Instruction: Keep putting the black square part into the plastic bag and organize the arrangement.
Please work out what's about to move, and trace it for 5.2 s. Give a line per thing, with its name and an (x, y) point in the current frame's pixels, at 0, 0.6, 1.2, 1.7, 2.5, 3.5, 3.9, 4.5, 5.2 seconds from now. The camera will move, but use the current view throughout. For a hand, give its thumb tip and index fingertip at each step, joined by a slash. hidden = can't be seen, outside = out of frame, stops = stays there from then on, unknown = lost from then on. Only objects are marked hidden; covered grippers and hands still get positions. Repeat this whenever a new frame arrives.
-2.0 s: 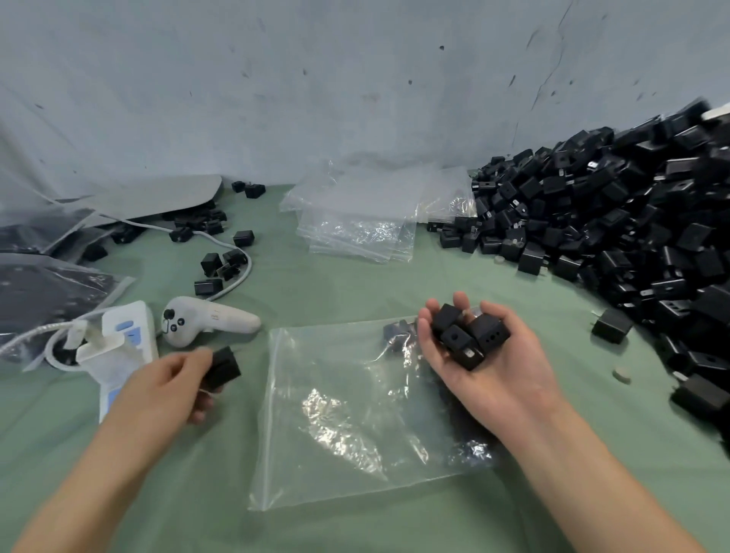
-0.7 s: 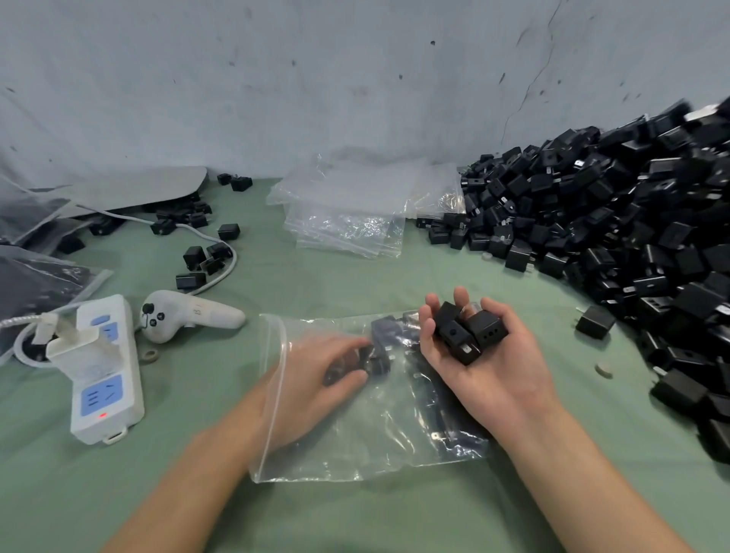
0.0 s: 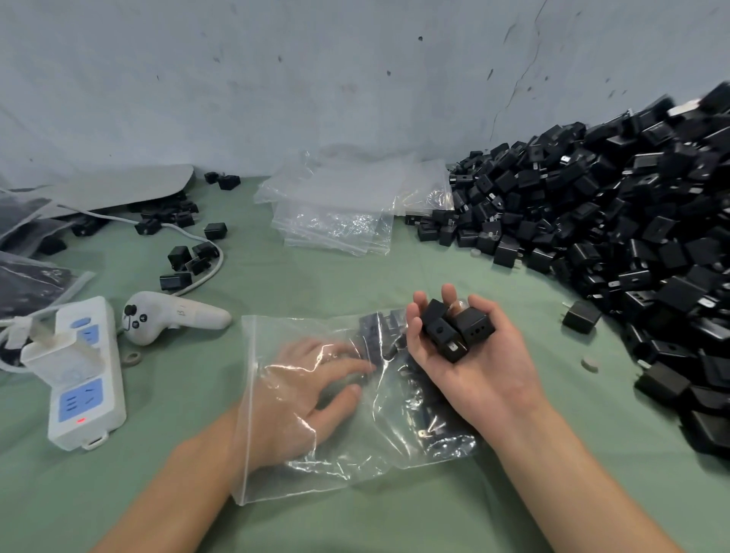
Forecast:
clear zip bag holding black chargers: (363, 405) (356, 409) (358, 435) (358, 435) (334, 409) (345, 404) (345, 407) (352, 409) (340, 422)
black square charger: (445, 339) (444, 340) (416, 363) (374, 384) (265, 415) (368, 381) (371, 377) (363, 375) (385, 378)
black square charger: (433, 314) (434, 314) (411, 329) (399, 327) (435, 311) (432, 311) (433, 311) stops
black square charger: (473, 325) (473, 326) (448, 341) (435, 335) (467, 322) (464, 322) (465, 323) (465, 322) (469, 328)
left hand: (356, 388)/(373, 367) (336, 375)/(347, 375) (349, 337)/(362, 330) (375, 398)/(388, 358) (261, 455)/(279, 394) (376, 395)/(378, 360) (387, 398)/(386, 362) (375, 389)/(376, 369) (236, 350)/(260, 355)
right hand: (459, 293)/(441, 285) (458, 294)/(439, 286) (435, 306)/(418, 299) (418, 304)/(401, 296) (456, 288)/(443, 281) (451, 291)/(436, 284) (451, 291)/(436, 285) (451, 292)/(438, 284) (457, 296)/(440, 287)

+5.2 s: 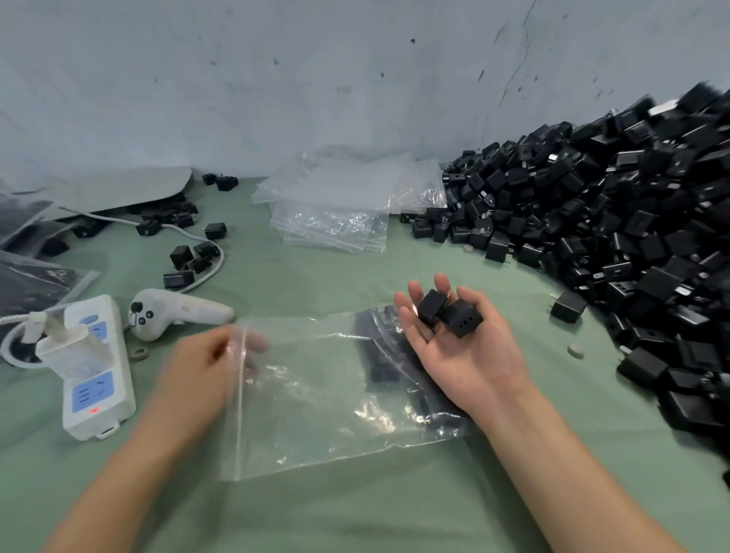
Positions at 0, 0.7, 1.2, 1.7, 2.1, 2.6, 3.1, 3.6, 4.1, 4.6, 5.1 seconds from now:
clear zip bag holding black chargers: (351, 390) (351, 390) (351, 390) (351, 390) (351, 390) (365, 389) (370, 393) (361, 386) (360, 387) (362, 388) (352, 385)
black square charger: (431, 306) (341, 336) (318, 327) (324, 337) (204, 354) (317, 402) (356, 402) (335, 399) (360, 406) (382, 386) (383, 381)
black square charger: (461, 317) (371, 363) (384, 355) (382, 353) (427, 332) (448, 330) (444, 330) stops
left hand: (240, 341)/(264, 346) (355, 348)/(356, 325) (341, 353)/(328, 324) (346, 364)/(345, 321) (224, 365)/(224, 336) (331, 422)/(333, 389) (366, 423)/(370, 390) (333, 423)/(342, 375) (351, 412)/(368, 386) (379, 399)/(364, 390) (348, 367)/(355, 373)
right hand: (450, 287)/(433, 279) (350, 326)/(327, 299) (350, 321)/(338, 303) (348, 322)/(338, 319) (406, 306)/(394, 286) (423, 303)/(418, 286) (421, 305)/(415, 291) (417, 307)/(410, 295) (417, 307)/(408, 296) (416, 307)/(408, 296) (425, 303)/(413, 293)

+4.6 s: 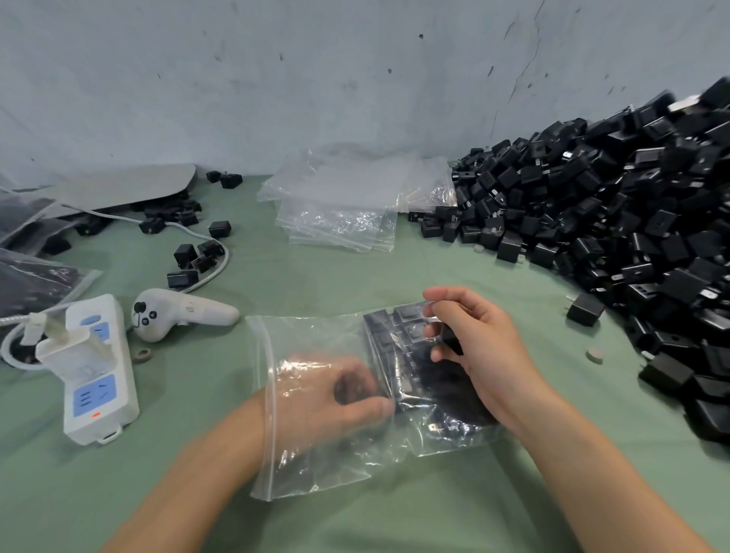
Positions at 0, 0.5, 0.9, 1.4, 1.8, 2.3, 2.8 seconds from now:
clear zip bag holding black chargers: (376, 397) (368, 395) (361, 399) (361, 399) (361, 399) (362, 389) (372, 389)
black square charger: (452, 339) (454, 336) (450, 314) (353, 317) (205, 342) (276, 387) (313, 423)
left hand: (392, 406)/(375, 396) (360, 372)/(367, 378) (228, 306)/(244, 305) (315, 320)/(339, 312) (189, 333)/(208, 333) (281, 387)/(290, 382) (303, 406)/(329, 391)
right hand: (429, 310)/(421, 298) (439, 306)/(426, 296) (443, 307)/(433, 276) (341, 338)/(342, 291) (400, 302)/(389, 270) (424, 333)/(404, 317) (401, 347)/(382, 324)

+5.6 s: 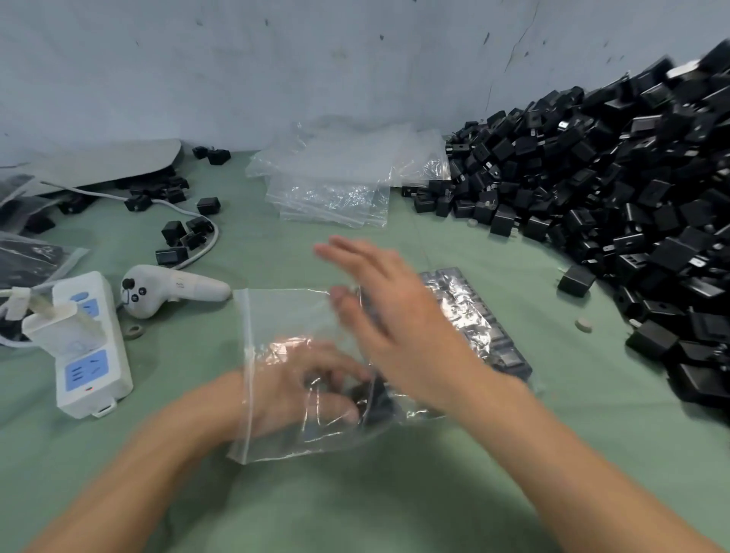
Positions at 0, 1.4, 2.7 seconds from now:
clear zip bag holding black chargers: (365, 376) (357, 366) (378, 349)
black square charger: (373, 401) (389, 404) (403, 376)
left hand: (374, 426)/(385, 391) (379, 408)/(385, 386) (397, 369)/(380, 366)
right hand: (336, 289)/(319, 245) (391, 322)/(379, 295) (402, 312)/(393, 286)

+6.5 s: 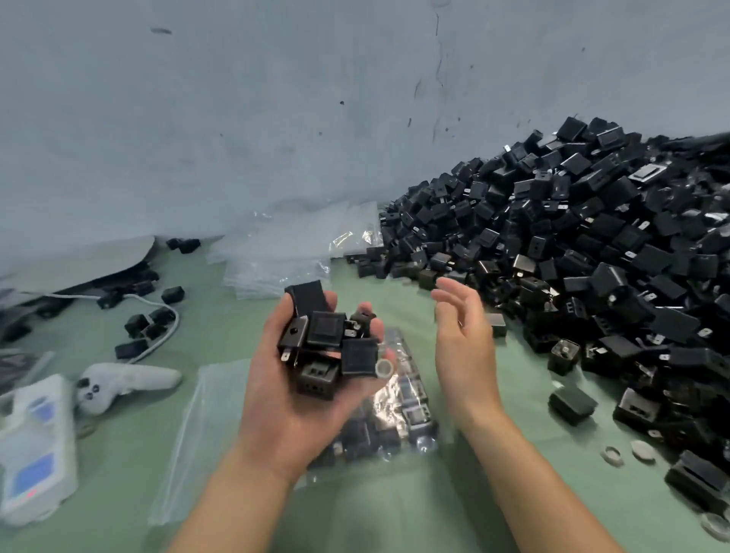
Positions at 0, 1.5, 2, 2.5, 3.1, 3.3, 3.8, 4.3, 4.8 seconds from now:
clear zip bag holding black chargers: (354, 422) (354, 422) (354, 422) (354, 422) (354, 422) (354, 422) (354, 422) (354, 422) (304, 419)
handful of black chargers: (327, 353) (232, 405) (232, 420) (213, 414) (206, 374) (267, 407) (302, 384) (377, 350) (367, 355)
black square charger: (307, 299) (217, 352) (224, 360) (201, 358) (238, 325) (296, 369) (142, 311) (155, 422) (209, 426)
black square charger: (362, 325) (283, 376) (296, 389) (419, 306) (450, 328) stops
small pale ring: (384, 367) (428, 328) stops
left hand: (311, 299)/(344, 303) (209, 351)/(249, 351) (216, 361)/(262, 362) (188, 357)/(236, 355) (237, 342)/(246, 323) (298, 393)/(291, 355) (158, 323)/(149, 303) (172, 437)/(157, 414) (211, 440)/(203, 397)
right hand: (441, 301)/(431, 278) (282, 355)/(271, 356) (283, 382)/(275, 364) (412, 298)/(412, 286) (264, 340)/(229, 350) (288, 354)/(252, 368) (304, 342)/(282, 335) (376, 323)/(362, 306) (366, 325)/(350, 309)

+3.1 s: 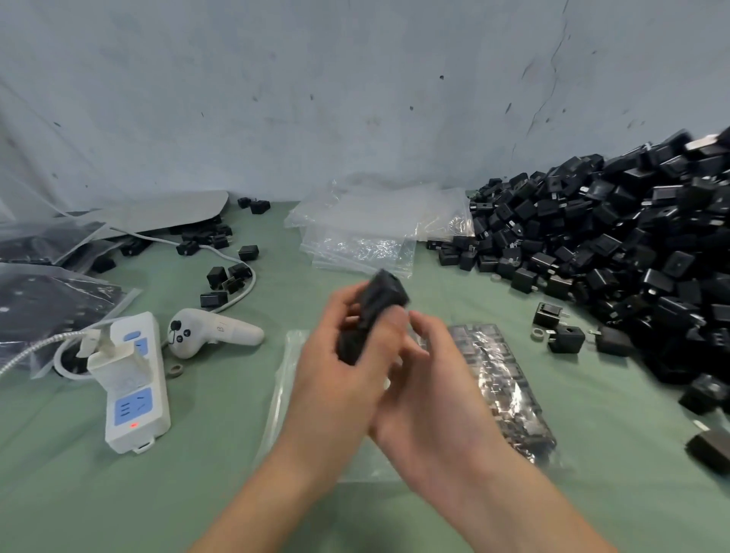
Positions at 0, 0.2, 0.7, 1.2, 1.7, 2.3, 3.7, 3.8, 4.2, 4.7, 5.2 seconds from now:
clear zip bag holding black chargers: (485, 393) (485, 393) (485, 393) (485, 393) (381, 400) (379, 401) (394, 400) (395, 401) (390, 401) (388, 399) (394, 410)
handful of black chargers: (355, 344) (401, 390) (427, 371) (499, 349) (486, 352) (485, 354) (485, 354) (484, 354) (485, 355) (483, 353) (449, 350)
black square charger: (383, 296) (434, 355) (290, 264) (252, 377) (305, 393) (325, 378) (381, 338) (383, 342) (386, 345) (386, 344) (392, 345)
left hand: (400, 316)/(394, 297) (448, 384)/(438, 340) (313, 280)/(300, 257) (265, 396)/(256, 370) (308, 407)/(302, 363) (303, 364)/(303, 351) (360, 372)/(378, 344) (354, 376)/(377, 344) (360, 371)/(368, 353) (347, 370)/(369, 340) (358, 339)/(367, 327)
right hand: (396, 318)/(358, 320) (415, 337)/(383, 345) (433, 327)/(409, 315) (503, 320)/(485, 298) (488, 320)/(472, 300) (488, 322)/(471, 300) (488, 322)/(473, 302) (488, 321)/(474, 303) (488, 321)/(472, 302) (487, 320)/(474, 302) (456, 318)/(441, 298)

